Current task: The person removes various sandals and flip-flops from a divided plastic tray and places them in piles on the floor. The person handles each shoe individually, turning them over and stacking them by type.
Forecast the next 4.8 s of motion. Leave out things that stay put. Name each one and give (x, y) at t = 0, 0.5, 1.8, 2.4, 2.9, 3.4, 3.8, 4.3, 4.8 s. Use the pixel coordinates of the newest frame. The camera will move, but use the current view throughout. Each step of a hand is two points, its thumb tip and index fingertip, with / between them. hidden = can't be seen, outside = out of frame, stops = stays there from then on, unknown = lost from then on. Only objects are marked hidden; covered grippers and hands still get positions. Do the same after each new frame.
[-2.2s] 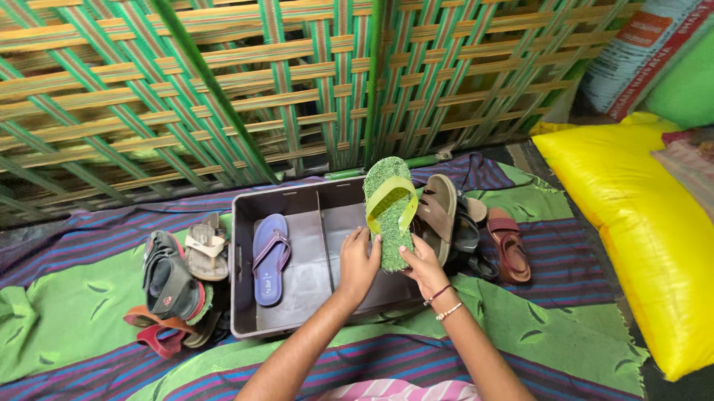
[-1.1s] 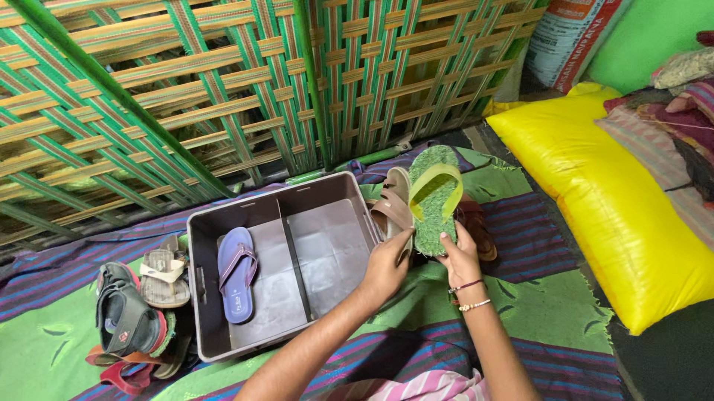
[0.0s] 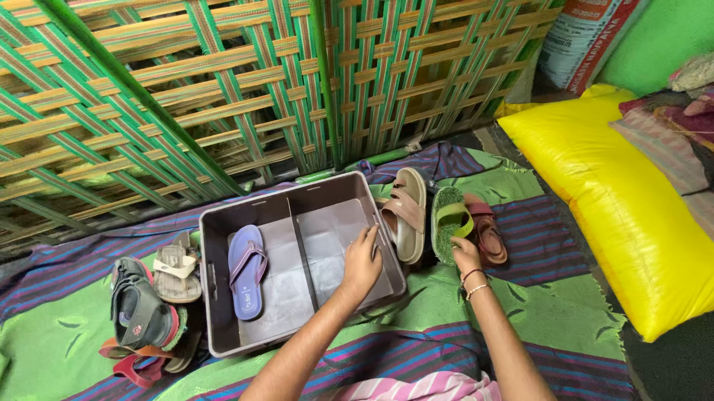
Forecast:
left hand: (375, 250)/(376, 224) (361, 242)/(357, 217) (257, 267)/(244, 251) (250, 291)/(235, 274) (260, 295)/(251, 280) (271, 296)/(261, 279) (274, 301)/(270, 279) (267, 289)/(267, 276) (257, 282)/(254, 268)
right hand: (451, 244)/(448, 234) (448, 229)/(445, 221) (393, 227)/(387, 217) (371, 238)/(365, 230) (355, 255)/(350, 249) (348, 268)/(340, 260) stops

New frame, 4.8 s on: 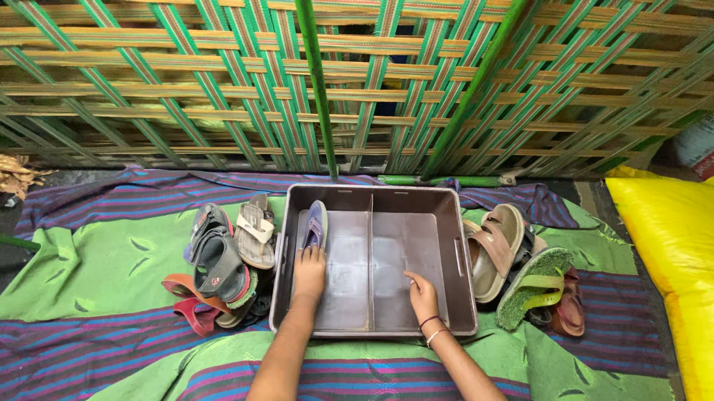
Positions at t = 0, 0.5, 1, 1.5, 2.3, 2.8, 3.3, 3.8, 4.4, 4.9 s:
purple flip-flop: (315, 235) (339, 231) (379, 226) (395, 239) (388, 242) (339, 237) (266, 226) (244, 229) stops
left hand: (320, 261)/(320, 247) (346, 255)/(345, 248) (393, 258)/(396, 241) (392, 262)/(377, 230) (365, 258)/(371, 259) (314, 258)/(319, 250) (242, 253)/(243, 245) (234, 252)/(214, 242) (234, 244)/(216, 241) (228, 249)/(220, 234)
right hand: (413, 283)/(406, 272) (399, 279)/(394, 272) (400, 259)/(383, 259) (410, 265)/(395, 258) (397, 278)/(387, 266) (362, 271)/(357, 257) (353, 261)/(350, 248) (358, 258)/(353, 246) (430, 243)/(422, 237) (432, 250)/(424, 244)

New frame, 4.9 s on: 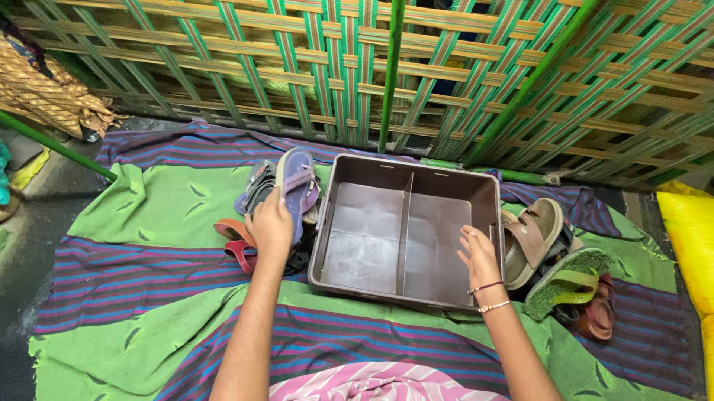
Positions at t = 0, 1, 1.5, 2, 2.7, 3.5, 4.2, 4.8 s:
left hand: (283, 204)/(277, 190) (336, 214)/(331, 196) (352, 241)/(350, 223) (343, 255)/(343, 234) (341, 249)/(340, 236) (327, 266)/(327, 253) (314, 265)/(313, 245) (310, 256)/(307, 249)
right hand: (473, 234)/(464, 228) (483, 252)/(476, 248) (521, 268)/(514, 262) (517, 286)/(507, 281) (490, 290)/(489, 282) (490, 290)/(494, 285) (492, 297)/(497, 270) (515, 269)/(508, 263)

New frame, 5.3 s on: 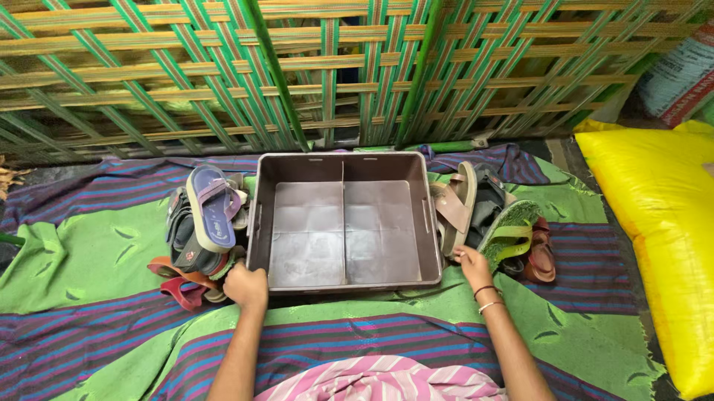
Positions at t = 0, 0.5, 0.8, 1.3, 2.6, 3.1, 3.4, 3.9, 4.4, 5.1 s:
left hand: (254, 273)/(246, 266) (309, 259)/(299, 233) (317, 254)/(317, 236) (313, 251)/(313, 244) (311, 251)/(312, 244) (311, 252)/(310, 245) (311, 251)/(311, 245) (311, 252)/(311, 245) (310, 252)/(310, 245) (326, 276)/(320, 253)
right hand: (459, 247)/(451, 240) (441, 276)/(437, 264) (437, 279)/(434, 267) (437, 282)/(434, 281) (423, 286)/(424, 266) (434, 280)/(434, 265) (437, 272)/(445, 262) (443, 266)/(439, 262) (456, 251)/(450, 250) (441, 269)/(440, 264)

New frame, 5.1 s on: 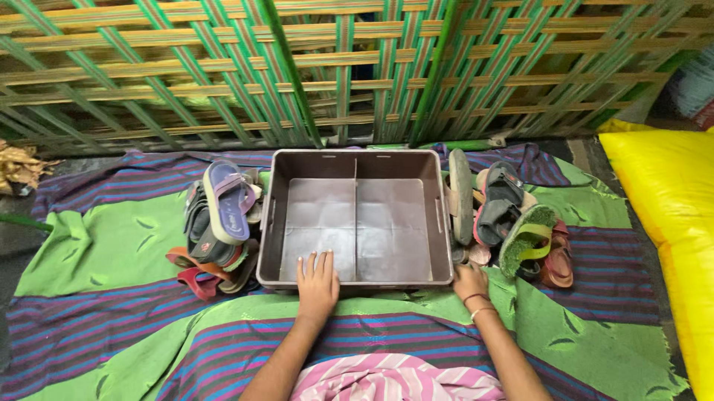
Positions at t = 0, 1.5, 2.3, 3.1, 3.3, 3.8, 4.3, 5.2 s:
left hand: (335, 272)/(329, 249) (305, 296)/(298, 295) (393, 309)/(401, 295) (298, 295)/(288, 290) (272, 285)/(264, 282) (275, 257)/(277, 249) (279, 265)/(269, 245) (271, 270)/(269, 246)
right hand: (452, 271)/(451, 266) (437, 268)/(426, 252) (434, 269)/(430, 250) (433, 267)/(429, 249) (434, 268)/(429, 250) (446, 261)/(441, 253) (440, 265)/(444, 263) (445, 270)/(450, 241)

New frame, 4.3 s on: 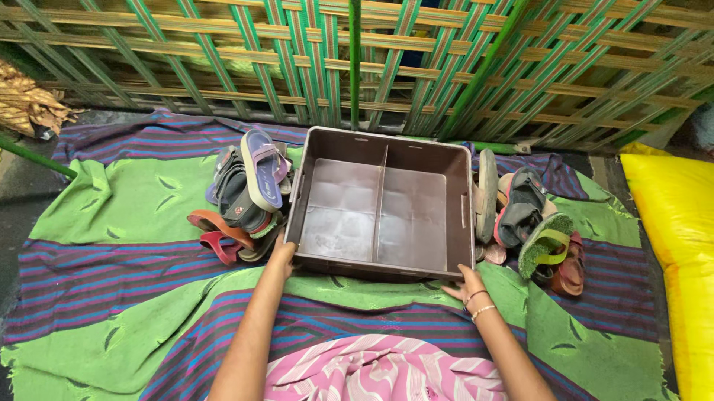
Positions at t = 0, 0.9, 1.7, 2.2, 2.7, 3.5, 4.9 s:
dark grey sandal with pink trim: (520, 208) (520, 208) (520, 208) (520, 208) (524, 206) (530, 202) (568, 194)
left hand: (297, 245)/(289, 223) (290, 248)/(290, 225) (350, 232)/(351, 209) (384, 230)/(389, 208) (393, 230)/(396, 204) (385, 232)/(392, 205) (384, 232)/(391, 203)
right hand: (457, 263)/(459, 262) (461, 268)/(469, 241) (484, 259)/(482, 251) (480, 267)/(477, 259) (479, 268)/(474, 261) (493, 254)/(484, 234) (472, 230)/(471, 222)

